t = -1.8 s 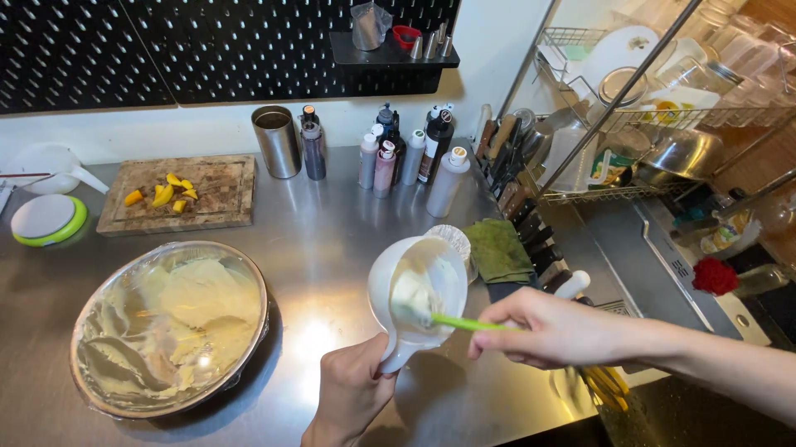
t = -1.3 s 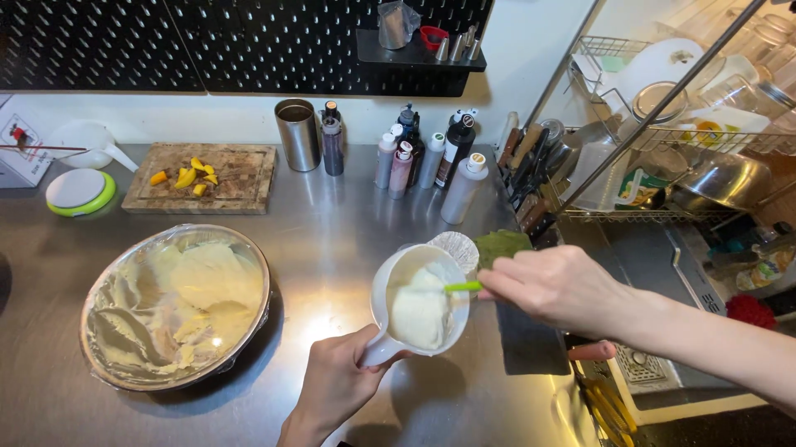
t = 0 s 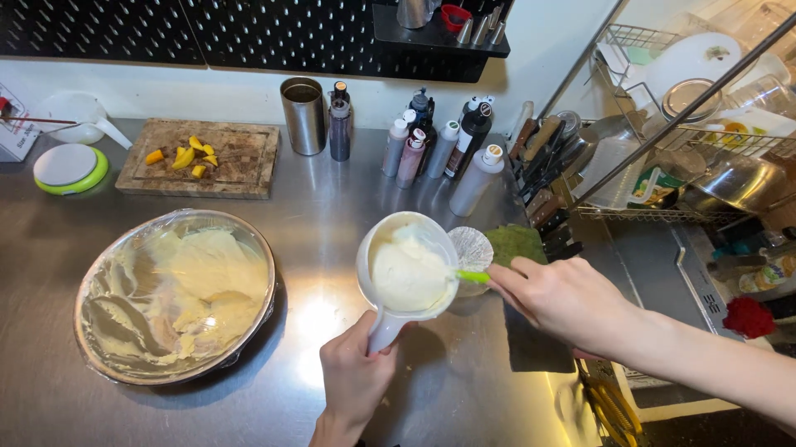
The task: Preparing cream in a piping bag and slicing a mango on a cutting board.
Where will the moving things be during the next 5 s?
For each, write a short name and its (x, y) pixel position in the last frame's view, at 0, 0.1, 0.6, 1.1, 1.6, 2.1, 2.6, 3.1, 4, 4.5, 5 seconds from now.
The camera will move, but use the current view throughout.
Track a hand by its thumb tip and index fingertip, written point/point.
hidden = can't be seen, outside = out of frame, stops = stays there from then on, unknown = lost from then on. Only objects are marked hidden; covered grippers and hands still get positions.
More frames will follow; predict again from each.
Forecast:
white plastic measuring jug: (407, 268) (412, 271) (420, 276) (420, 279) (380, 264) (302, 273) (301, 303) (432, 284) (446, 262) (438, 264) (438, 272)
green silicone spatula: (469, 276) (466, 305) (462, 249) (471, 280) (465, 253) (367, 317) (363, 292) (478, 272) (494, 303) (496, 261) (483, 312)
left hand: (401, 334)/(392, 327) (394, 339)/(390, 333) (422, 333)/(401, 329) (412, 342)/(401, 335) (353, 340)/(356, 329) (304, 343)/(272, 350) (271, 363)/(258, 344) (426, 339)/(407, 326) (420, 327)/(419, 320) (432, 317)/(416, 303) (441, 325)/(425, 320)
right hand: (504, 293)/(495, 271) (490, 309)/(490, 303) (502, 266)/(495, 243) (494, 298)/(480, 298) (507, 275)/(501, 249) (398, 329)/(387, 379) (403, 337)/(409, 301) (525, 296)/(507, 264) (525, 318)/(531, 311) (535, 278)/(516, 253) (508, 316)/(486, 315)

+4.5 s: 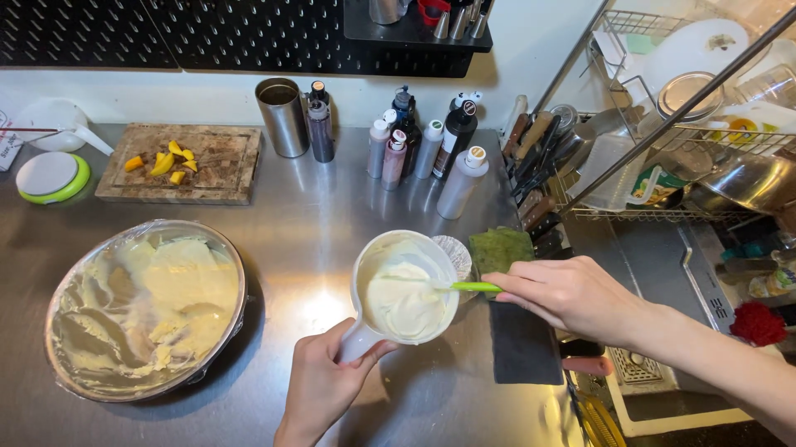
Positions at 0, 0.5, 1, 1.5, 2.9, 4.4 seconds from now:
white plastic measuring jug: (404, 288) (410, 292) (351, 298) (346, 300) (400, 299) (405, 220)
green silicone spatula: (465, 287) (460, 333) (484, 274) (473, 295) (439, 334) (459, 177)
left hand: (394, 346)/(380, 331) (411, 350)/(395, 344) (364, 340)/(351, 367) (359, 344)/(349, 365) (372, 362)/(373, 354) (361, 276)/(358, 258)
right hand: (506, 306)/(486, 279) (485, 338)/(464, 336) (493, 296)/(487, 282) (489, 321)/(492, 303) (453, 363)/(443, 370) (493, 177)/(496, 144)

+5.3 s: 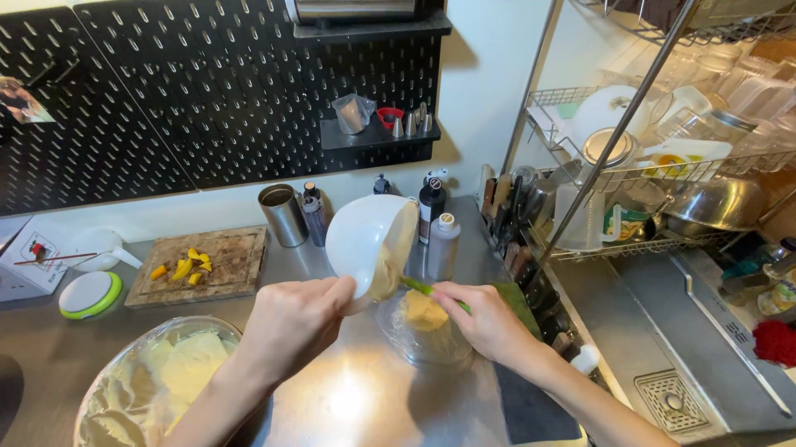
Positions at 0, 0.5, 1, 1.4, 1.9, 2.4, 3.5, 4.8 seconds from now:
white plastic measuring jug: (371, 246) (321, 298) (331, 343) (363, 356) (323, 370) (328, 360) (354, 383) (355, 366)
green silicone spatula: (417, 287) (467, 311) (470, 313) (463, 332) (424, 405) (421, 386) (455, 368) (369, 392)
left hand: (347, 300)/(330, 306) (335, 338)/(326, 346) (338, 379)/(327, 400) (368, 397)/(355, 398) (316, 441)/outside (299, 425)/(288, 426) (371, 415)/(367, 425) unknown
right hand: (437, 295)/(433, 283) (475, 321)/(458, 329) (492, 331)/(482, 308) (488, 356)/(483, 326) (481, 415)/(436, 389) (465, 415)/(453, 377) (482, 395)/(476, 372) outside

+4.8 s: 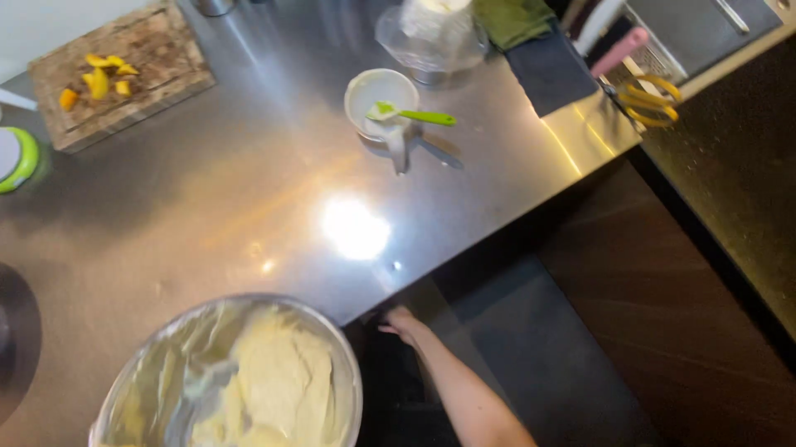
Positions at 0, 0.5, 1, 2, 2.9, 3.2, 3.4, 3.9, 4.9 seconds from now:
large steel bowl of cream covered in cling film: hidden hidden (413, 312) (422, 241) hidden hidden hidden hidden hidden
steel fridge door: (479, 263) (452, 241) (577, 268) (600, 277) (593, 228) (587, 182) hidden hidden hidden
right hand: (386, 311)/(379, 306) (418, 313)/(411, 310) (634, 314)/(645, 334) (653, 325)/(663, 340) unknown

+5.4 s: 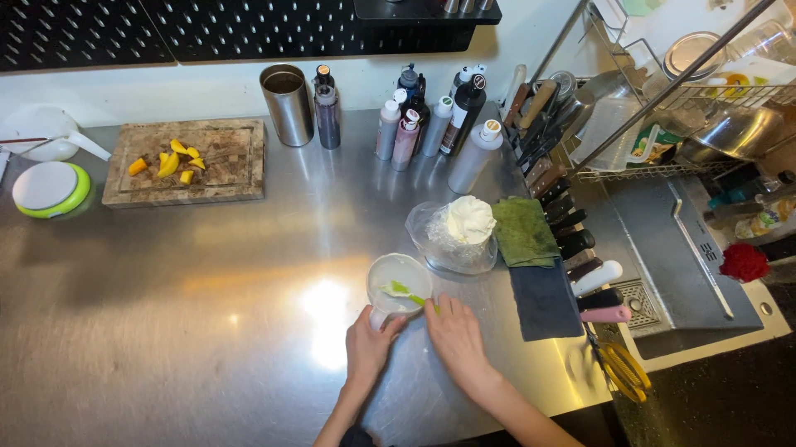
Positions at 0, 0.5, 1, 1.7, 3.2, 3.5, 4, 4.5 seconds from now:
white plastic measuring jug: (398, 287) (327, 280) (334, 287) (343, 291) (338, 300) (388, 328) (369, 298) (374, 264)
green silicone spatula: (412, 297) (441, 321) (469, 342) (460, 349) (405, 363) (418, 339) (424, 319) (440, 292)
left hand: (401, 317)/(386, 312) (345, 330)/(321, 333) (322, 361)/(314, 361) (352, 360)/(332, 363) (327, 371)/(319, 370) (349, 374)/(348, 347) (324, 345)/(324, 320) (325, 323)/(323, 306)
right hand: (440, 327)/(433, 306) (497, 340)/(481, 320) (513, 362)/(504, 343) (508, 357)/(490, 366) (463, 394)/(456, 365) (482, 342)/(455, 309) (492, 311)/(466, 292) (501, 297)/(485, 284)

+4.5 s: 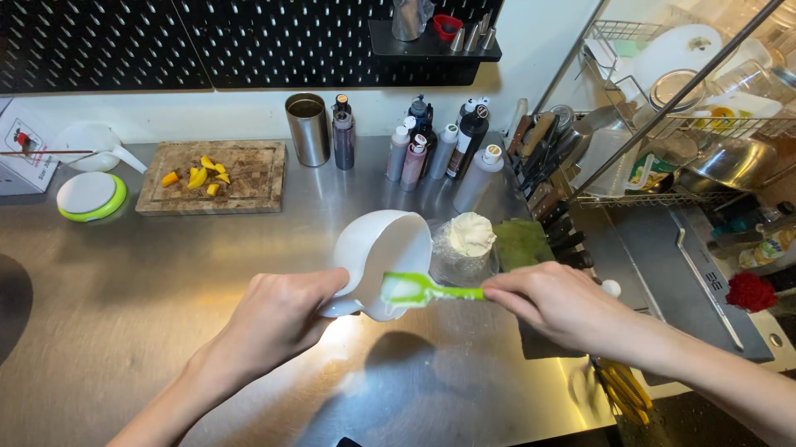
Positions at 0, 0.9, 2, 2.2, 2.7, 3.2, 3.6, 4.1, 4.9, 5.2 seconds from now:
white plastic measuring jug: (382, 264) (419, 294) (491, 275) (420, 271) (391, 294) (390, 277) (377, 221) stops
green silicone spatula: (442, 292) (554, 304) (548, 297) (538, 307) (501, 293) (394, 298) (367, 250) stops
clear plastic piping bag: (466, 245) (466, 245) (466, 245) (466, 245) (466, 245) (466, 245) (466, 245) (465, 261) (563, 176) (535, 138)
left hand: (335, 312)/(334, 295) (389, 365)/(380, 360) (443, 335)/(443, 343) (410, 333)/(399, 336) (392, 321)/(387, 327) (389, 312)/(384, 312) (366, 285)/(345, 273) (404, 255)/(434, 259) (478, 160)/(503, 137) (419, 102)/(439, 104)
right hand: (499, 297)/(484, 286) (595, 343)/(574, 303) (580, 307)/(557, 291) (562, 317)/(545, 318) (510, 330)/(511, 310) (404, 323)/(407, 313) (476, 325)/(452, 324) (491, 277)/(483, 280) (632, 163)/(605, 148) (670, 112)/(615, 101)

